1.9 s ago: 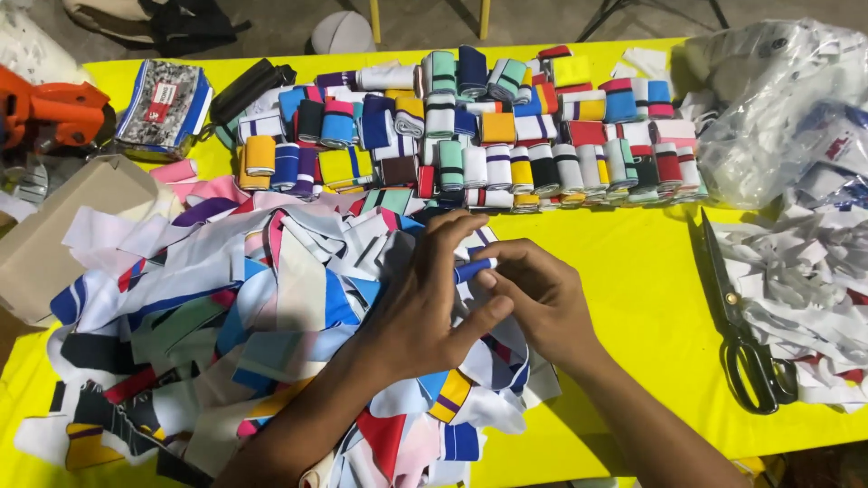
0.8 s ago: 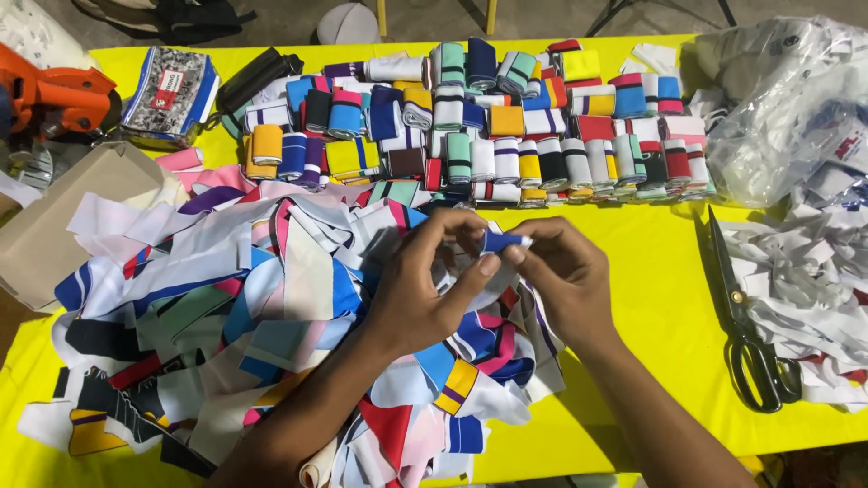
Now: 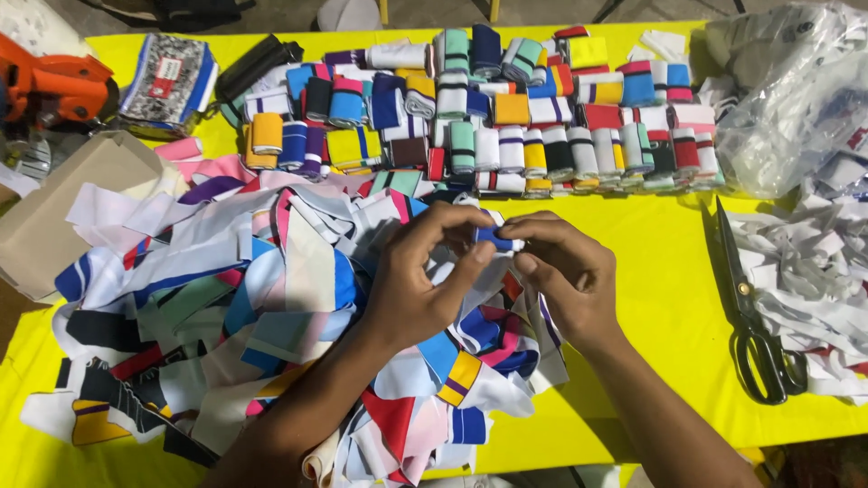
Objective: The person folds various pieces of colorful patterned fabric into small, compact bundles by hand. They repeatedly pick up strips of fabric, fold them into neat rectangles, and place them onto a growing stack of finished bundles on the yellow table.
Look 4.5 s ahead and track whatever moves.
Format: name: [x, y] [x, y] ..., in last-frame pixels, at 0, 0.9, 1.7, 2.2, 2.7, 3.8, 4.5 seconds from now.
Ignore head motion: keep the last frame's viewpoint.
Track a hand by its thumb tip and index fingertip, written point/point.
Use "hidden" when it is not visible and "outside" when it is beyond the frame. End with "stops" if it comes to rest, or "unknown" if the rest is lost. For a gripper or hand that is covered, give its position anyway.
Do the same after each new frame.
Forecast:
right hand: [517, 255]/[507, 232] [504, 248]/[500, 223] [505, 248]/[498, 224] [514, 244]/[507, 220] [505, 249]/[497, 225] [512, 248]/[512, 218] [506, 249]/[512, 213]

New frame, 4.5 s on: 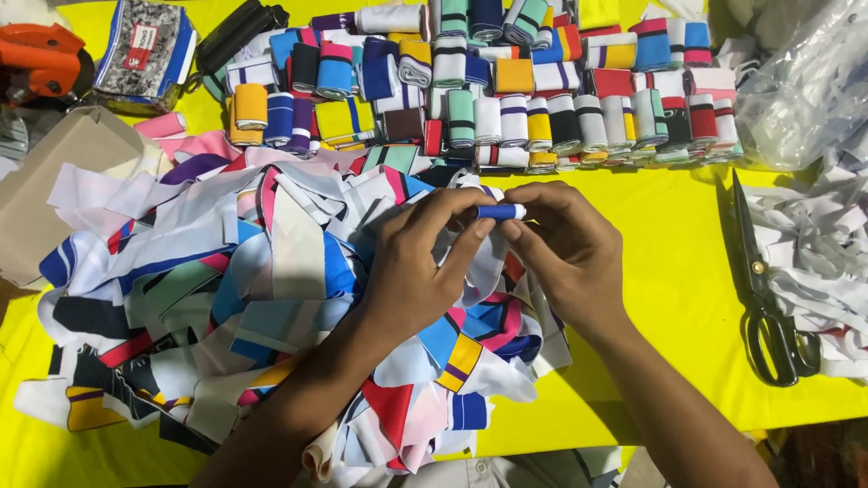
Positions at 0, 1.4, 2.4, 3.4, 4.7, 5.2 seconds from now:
navy and white fabric strip: [499, 213] [500, 215] [625, 109] [504, 200] stops
left hand: [486, 225]/[495, 201] [488, 232]/[492, 208] [551, 242]/[556, 224] [497, 215]/[492, 188] [490, 211]/[504, 186] [487, 209]/[499, 188]
right hand: [508, 228]/[514, 190] [510, 230]/[504, 201] [643, 116]/[664, 76] [522, 223]/[522, 197] [516, 220]/[522, 186] [518, 213]/[520, 175]

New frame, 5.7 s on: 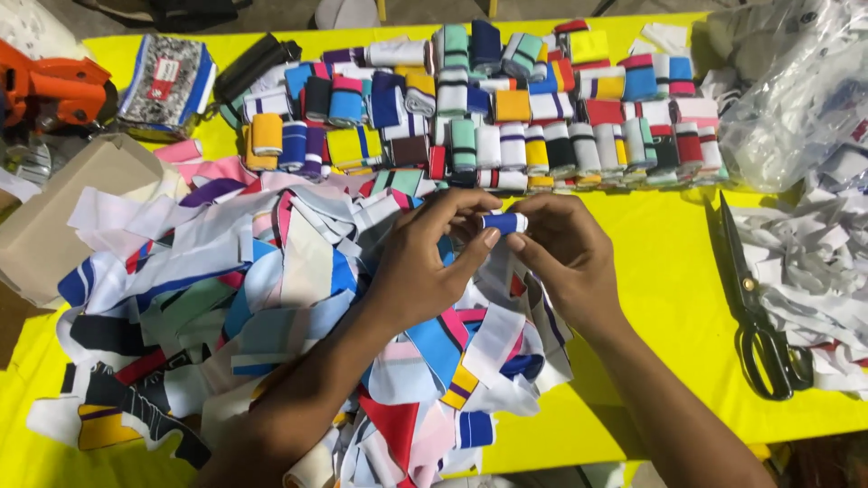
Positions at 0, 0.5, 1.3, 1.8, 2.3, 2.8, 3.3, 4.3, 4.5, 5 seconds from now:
left hand: [494, 232]/[498, 204] [495, 238]/[496, 211] [488, 236]/[487, 190] [492, 234]/[496, 212] [497, 237]/[493, 202] [495, 238]/[495, 216] [495, 240]/[498, 218] [517, 258]/[499, 187] [526, 269]/[503, 181] [492, 240]/[504, 212]
right hand: [514, 240]/[517, 204] [514, 240]/[511, 209] [515, 246]/[516, 210] [515, 242]/[512, 208] [518, 239]/[518, 197] [520, 240]/[512, 214] [517, 242]/[507, 212] [508, 244]/[501, 216] [502, 250]/[493, 220] [513, 248]/[511, 215]

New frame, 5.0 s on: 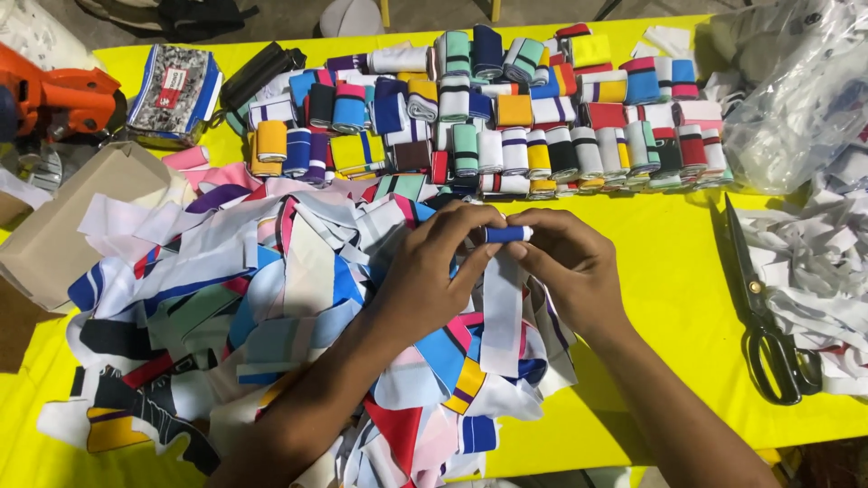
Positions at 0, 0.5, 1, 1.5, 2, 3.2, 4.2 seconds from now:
left hand: [493, 244]/[505, 216] [491, 257]/[491, 228] [487, 249]/[493, 224] [504, 253]/[500, 214] [494, 242]/[496, 218] [498, 251]/[494, 229] [494, 239]/[503, 212]

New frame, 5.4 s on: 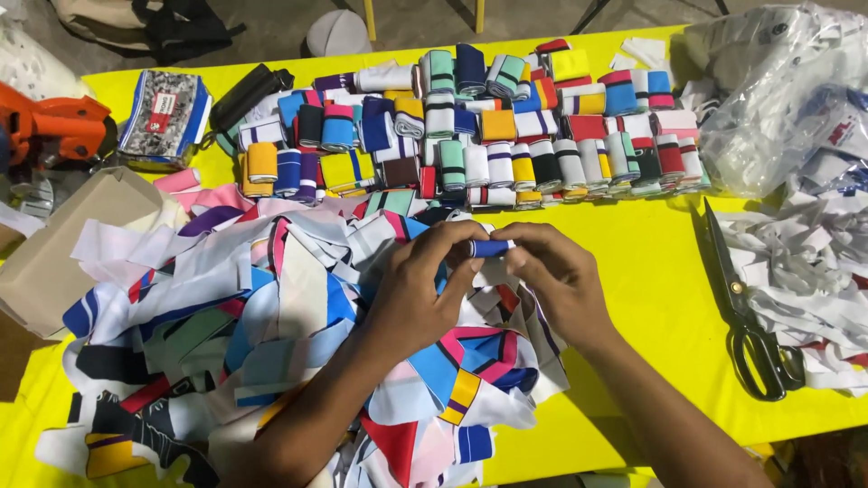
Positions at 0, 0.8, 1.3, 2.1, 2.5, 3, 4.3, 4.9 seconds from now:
navy and white fabric strip: [491, 248] [488, 243] [495, 249] [506, 255] [505, 267] [430, 169] [426, 163] [426, 163]
blue fabric strip with pink and black stripes: [435, 367] [435, 367] [435, 367] [435, 367] [435, 367] [435, 367] [435, 367] [459, 307]
left hand: [475, 256]/[487, 233] [482, 260]/[479, 233] [487, 273]/[494, 235] [497, 282]/[492, 232] [507, 293]/[515, 242] [420, 227]/[411, 194] [393, 177]/[404, 159] [459, 247]/[462, 231]
right hand: [512, 258]/[501, 232] [496, 262]/[489, 228] [504, 263]/[503, 223] [516, 251]/[515, 206] [511, 265]/[501, 217] [440, 163]/[425, 148] [446, 259]/[437, 259] [457, 301]/[452, 285]

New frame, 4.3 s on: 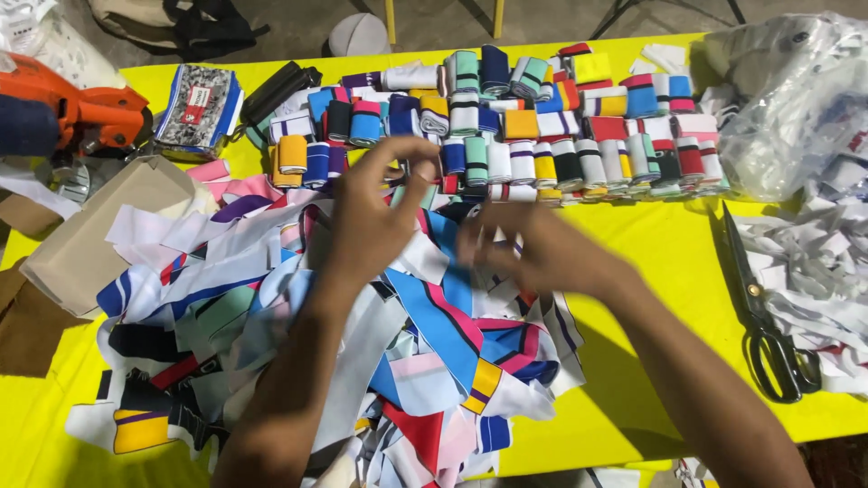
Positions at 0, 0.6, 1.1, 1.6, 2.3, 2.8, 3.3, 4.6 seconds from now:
blue fabric strip with pink and black stripes: [438, 320] [483, 288] [510, 287] [644, 256] [608, 212] [701, 209] [509, 247] [502, 275]
left hand: [426, 168]/[435, 152] [489, 235]/[489, 223] [474, 299]/[479, 239] [509, 299]/[504, 286] [626, 183]/[637, 165] [579, 342]/[572, 305] [511, 262]/[502, 205] [499, 256]/[506, 241]
right hand: [472, 250]/[463, 250] [482, 290]/[478, 275] [559, 258]/[544, 250] [771, 166]/[783, 150] [546, 287]/[538, 278] [704, 195]/[693, 183] [563, 242]/[547, 235] [523, 305]/[497, 237]

